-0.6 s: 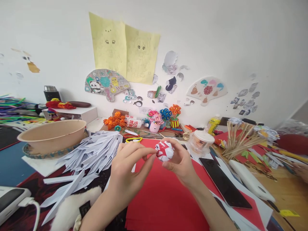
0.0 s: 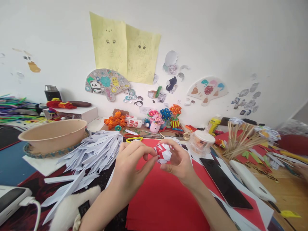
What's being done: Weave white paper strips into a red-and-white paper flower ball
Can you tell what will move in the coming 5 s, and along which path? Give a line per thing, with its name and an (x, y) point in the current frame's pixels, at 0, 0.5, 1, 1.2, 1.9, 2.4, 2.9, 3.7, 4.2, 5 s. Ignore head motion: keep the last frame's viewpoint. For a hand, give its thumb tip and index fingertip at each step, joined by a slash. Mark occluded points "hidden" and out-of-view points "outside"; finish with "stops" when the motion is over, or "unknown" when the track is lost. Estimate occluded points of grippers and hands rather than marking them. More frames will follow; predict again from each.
right hand: (160, 168)/(161, 144) (159, 165)/(162, 144) (156, 164)/(160, 146) (157, 163)/(161, 144) (156, 161)/(160, 144) (161, 162)/(160, 141) (160, 165)/(158, 142) (159, 167)/(155, 145) (159, 165)/(155, 143) (164, 165)/(157, 141)

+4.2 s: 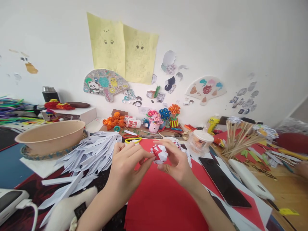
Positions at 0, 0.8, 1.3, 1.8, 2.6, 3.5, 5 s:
left hand: (150, 154)/(151, 161) (149, 151)/(150, 158) (147, 153)/(151, 159) (152, 157)/(157, 158) (150, 157)/(157, 156) (151, 157)/(158, 158) (147, 153)/(151, 159)

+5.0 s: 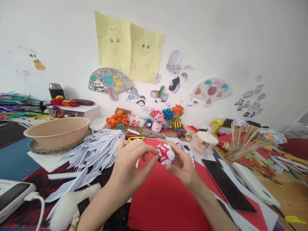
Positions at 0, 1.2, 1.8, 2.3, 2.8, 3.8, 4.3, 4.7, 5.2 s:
left hand: (153, 152)/(156, 158) (155, 156)/(160, 157) (150, 152)/(156, 155) (156, 154)/(163, 157) (158, 156)/(162, 160) (152, 151)/(155, 159) (155, 154)/(160, 157) stops
right hand: (166, 166)/(159, 141) (166, 164)/(162, 140) (170, 163)/(166, 137) (169, 163)/(164, 140) (162, 165)/(163, 145) (162, 166)/(161, 144) (162, 162)/(163, 145) (164, 161)/(167, 143) (165, 161)/(167, 144)

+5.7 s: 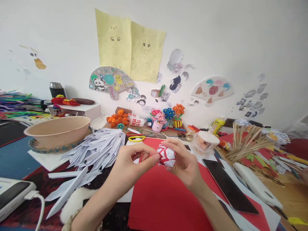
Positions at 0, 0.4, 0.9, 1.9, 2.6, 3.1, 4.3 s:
red-and-white paper flower ball: (166, 156) (166, 156) (164, 154) (162, 150) (163, 152) stops
left hand: (160, 155)/(158, 162) (159, 155)/(157, 163) (156, 150)/(156, 158) (152, 152)/(156, 157) (159, 154)/(160, 160) (160, 156)/(157, 164) (156, 155)/(159, 159)
right hand: (165, 166)/(164, 145) (166, 166)/(163, 146) (162, 167)/(162, 145) (164, 161)/(163, 142) (165, 162)/(165, 140) (168, 165)/(168, 134) (162, 166)/(159, 140)

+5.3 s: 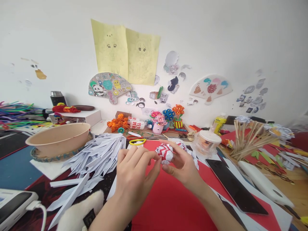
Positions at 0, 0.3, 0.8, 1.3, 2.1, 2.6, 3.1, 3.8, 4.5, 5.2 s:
right hand: (161, 164)/(159, 142) (163, 164)/(159, 144) (161, 168)/(159, 143) (163, 169)/(159, 144) (165, 170)/(160, 144) (164, 168)/(162, 142) (163, 166)/(163, 142) (162, 163)/(159, 145) (161, 165)/(157, 141) (159, 164)/(156, 142)

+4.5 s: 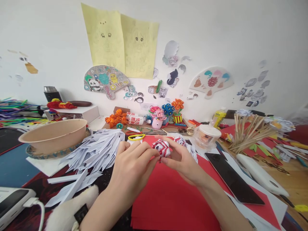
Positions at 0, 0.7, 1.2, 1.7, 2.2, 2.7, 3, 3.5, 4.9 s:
left hand: (155, 152)/(158, 157) (154, 153)/(157, 159) (157, 156)/(160, 160) (156, 154)/(161, 157) (152, 150)/(157, 153) (150, 148)/(154, 150) (152, 151)/(157, 154) (154, 151)/(158, 155) (152, 150)/(156, 153)
right hand: (160, 160)/(155, 136) (158, 159)/(154, 137) (160, 156)/(157, 135) (160, 158)/(156, 136) (160, 158)/(157, 137) (162, 154)/(157, 132) (162, 152)/(156, 135) stops

